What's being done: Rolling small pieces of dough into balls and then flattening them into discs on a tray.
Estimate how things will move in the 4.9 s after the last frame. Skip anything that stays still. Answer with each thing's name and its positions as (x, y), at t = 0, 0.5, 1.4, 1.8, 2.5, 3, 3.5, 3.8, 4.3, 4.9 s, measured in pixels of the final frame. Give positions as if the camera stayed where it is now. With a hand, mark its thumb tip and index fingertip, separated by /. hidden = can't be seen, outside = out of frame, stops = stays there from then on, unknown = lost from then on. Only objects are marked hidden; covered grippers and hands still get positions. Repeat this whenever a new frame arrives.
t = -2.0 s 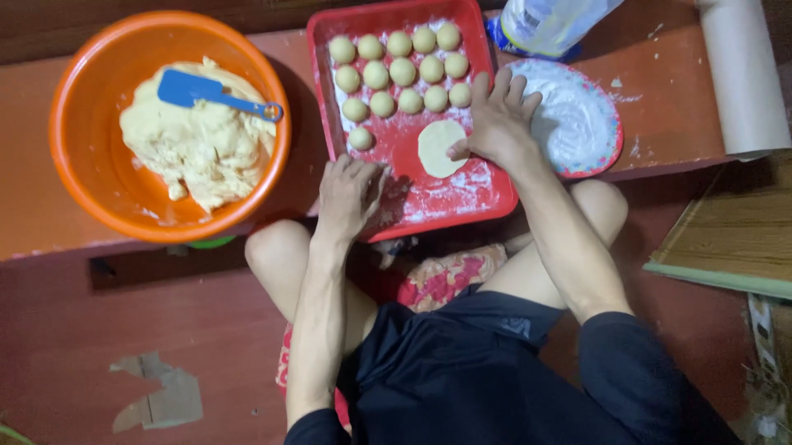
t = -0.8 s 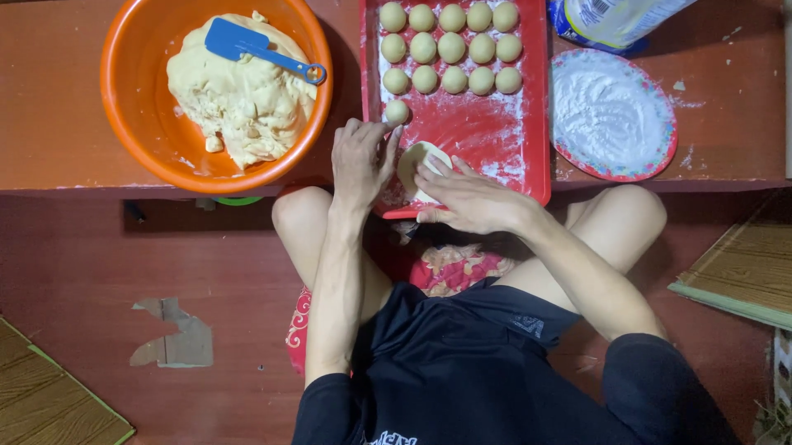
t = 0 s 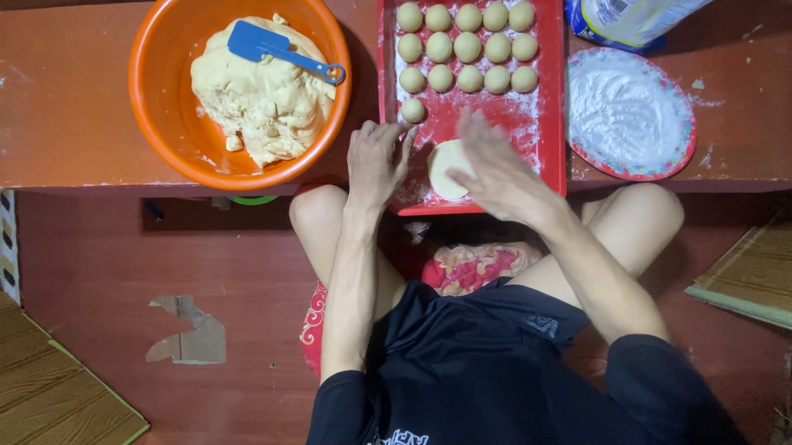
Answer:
small piece of pale dough: (450, 169) (455, 169) (471, 156) (470, 167) (436, 149) (434, 140) (431, 150) (434, 159) (444, 167) (431, 154)
left hand: (414, 136)/(412, 135) (418, 142)/(419, 138) (445, 145)/(461, 144) (386, 101)/(465, 93) (360, 124)/(429, 91) (356, 129)/(425, 85) (356, 131)/(424, 90) (353, 133)/(440, 97) (367, 137)/(458, 106) (353, 136)/(438, 96)
right hand: (444, 182)/(459, 129) (454, 172)/(451, 137) (487, 138)/(478, 134) (475, 144)/(459, 138) (432, 188)/(431, 176) (438, 169)/(436, 166) (429, 215)/(415, 176) (452, 199)/(446, 180) (453, 191)/(453, 184) (443, 220)/(429, 185)

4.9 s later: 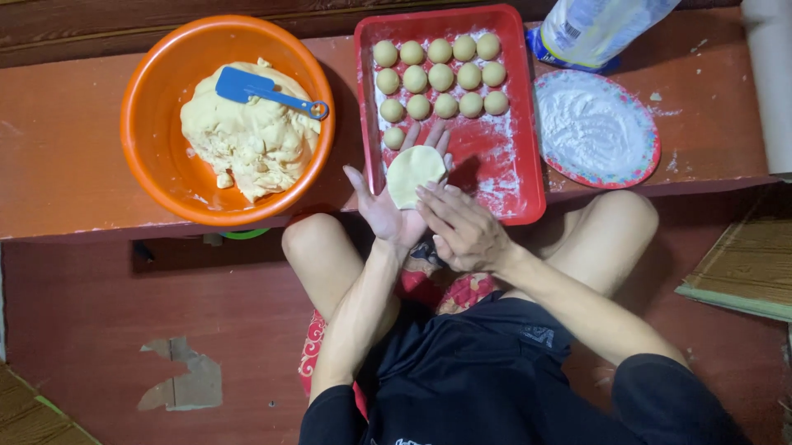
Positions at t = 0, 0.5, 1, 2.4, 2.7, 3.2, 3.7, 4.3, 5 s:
small piece of pale dough: (415, 176) (420, 179) (414, 175) (440, 208) (438, 207) (426, 206) (424, 210) (436, 215) (410, 195)
left hand: (340, 164)/(417, 122) (346, 167)/(426, 124) (344, 163)/(419, 120) (382, 172)/(468, 167) (386, 172)/(466, 166) (373, 162)/(457, 152) (378, 166)/(456, 155) (383, 165)/(453, 173) (339, 179)/(410, 138)
right hand: (432, 237)/(415, 205) (448, 183)/(460, 146) (439, 174)/(442, 148) (453, 183)/(434, 161) (448, 182)/(430, 172) (435, 214)/(424, 187) (423, 213)/(405, 175) (422, 205)/(407, 192) (411, 224)/(402, 194)

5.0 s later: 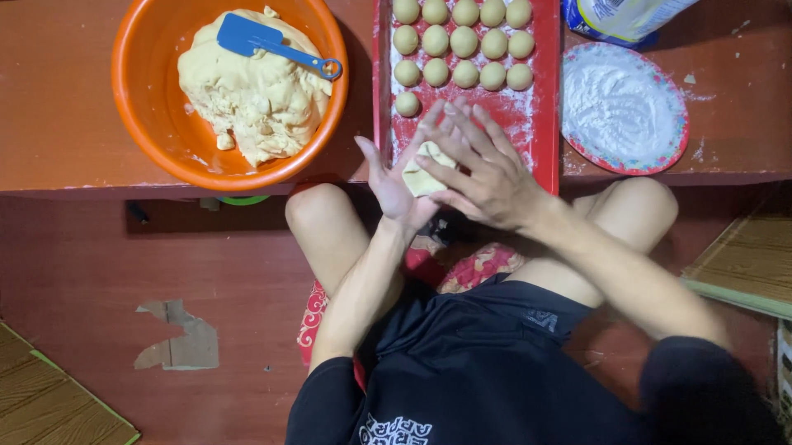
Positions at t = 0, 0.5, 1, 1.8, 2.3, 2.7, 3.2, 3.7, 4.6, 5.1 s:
small piece of pale dough: (426, 169) (417, 160) (413, 158) (409, 149) (405, 152) (415, 153) (426, 163) (395, 148) (405, 156) (398, 151)
left hand: (350, 147)/(429, 107) (345, 147)/(408, 96) (337, 145)/(402, 93) (333, 146)/(395, 89) (327, 138)/(395, 86) (344, 125)/(426, 96) (349, 131)/(440, 99) (320, 133)/(391, 84) (330, 140)/(401, 83) (334, 138)/(396, 85)
right hand: (425, 200)/(417, 168) (421, 187)/(418, 179) (415, 195)/(411, 175) (405, 164)/(421, 164) (407, 187)/(394, 160) (425, 198)/(415, 179) (420, 186)/(441, 118) (407, 188)/(407, 134) (419, 150)/(426, 130) (398, 198)/(400, 158)

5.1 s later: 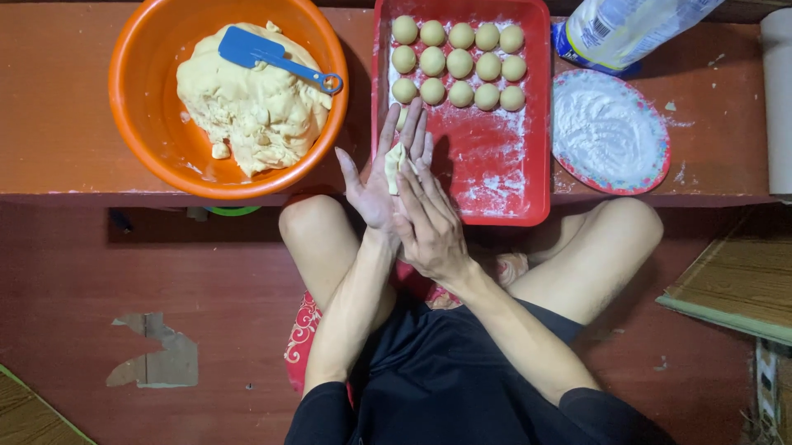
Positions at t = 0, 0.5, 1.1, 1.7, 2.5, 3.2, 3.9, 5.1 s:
small piece of pale dough: (396, 168) (406, 184) (416, 187) (405, 178) (410, 191) (393, 171) (396, 178) (407, 179)
left hand: (332, 153)/(395, 104) (332, 156)/(422, 114) (351, 152)/(433, 127) (331, 147)/(417, 112) (342, 148)/(428, 122) (326, 164)/(373, 112) (333, 156)/(392, 112) (351, 147)/(426, 136)
right hand: (395, 213)/(398, 175) (426, 169)/(424, 143) (414, 171)/(411, 158) (402, 223)/(393, 184) (400, 192)/(403, 173) (384, 199)/(400, 183) (402, 185)/(396, 177) (422, 205)/(415, 180)

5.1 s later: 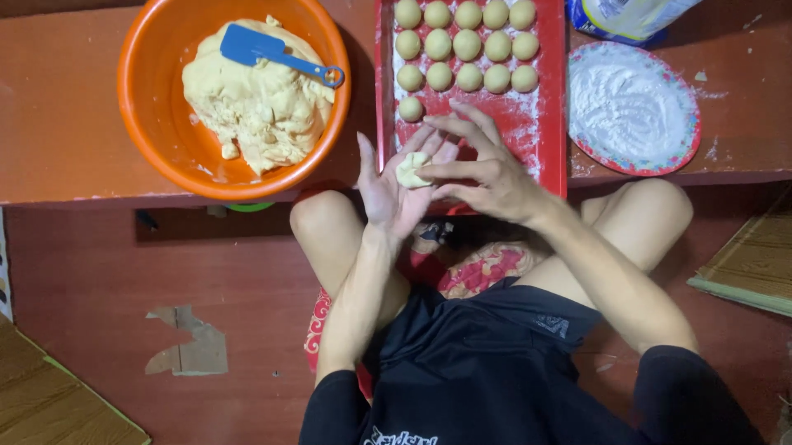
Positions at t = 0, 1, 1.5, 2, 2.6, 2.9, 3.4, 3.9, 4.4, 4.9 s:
small piece of pale dough: (413, 169) (420, 177) (407, 180) (406, 179) (406, 185) (412, 175) (412, 173) (414, 175) (414, 169) (410, 170)
left hand: (355, 139)/(432, 123) (360, 138)/(444, 110) (354, 141)/(424, 115) (349, 139)/(431, 111) (341, 142)/(426, 109) (342, 146)/(398, 100) (339, 149)/(398, 100) (339, 158)/(414, 106) (342, 161)/(407, 102) (333, 163)/(390, 103)
right hand: (430, 195)/(421, 170) (427, 163)/(424, 136) (408, 178)/(407, 168) (421, 198)/(415, 176) (418, 213)/(399, 189) (413, 199)/(425, 187) (410, 187)/(423, 183) (412, 191)/(434, 182) (413, 188)/(443, 186) (403, 183)/(436, 167)

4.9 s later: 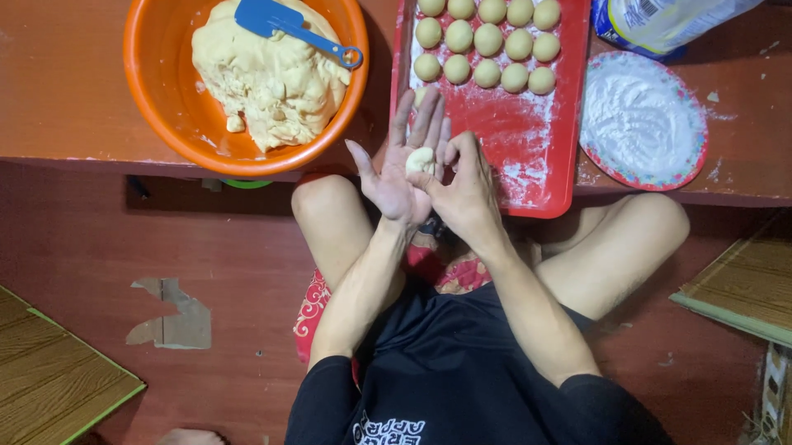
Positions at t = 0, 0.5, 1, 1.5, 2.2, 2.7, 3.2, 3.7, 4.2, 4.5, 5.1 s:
small piece of pale dough: (421, 162) (418, 162) (422, 166) (427, 163) (430, 169) (438, 171) (435, 162) (436, 162) (427, 159) (427, 167) (421, 165)
left hand: (343, 147)/(408, 91) (352, 132)/(423, 90) (383, 119)/(434, 93) (390, 120)/(433, 92) (386, 120)/(457, 101) (397, 123)/(467, 108) (371, 127)/(457, 104) (380, 133)/(462, 109) (369, 137)/(454, 106) (363, 143)/(441, 107) (387, 128)/(432, 98)
right hand: (411, 174)/(446, 161) (429, 171)/(454, 131) (426, 171)/(427, 160) (433, 173)/(441, 150) (436, 190)/(430, 177) (436, 176)/(453, 159) (428, 182)/(436, 165) (431, 163)/(465, 161) (413, 175)/(442, 175) (424, 166)/(454, 165) (424, 166)/(431, 156)

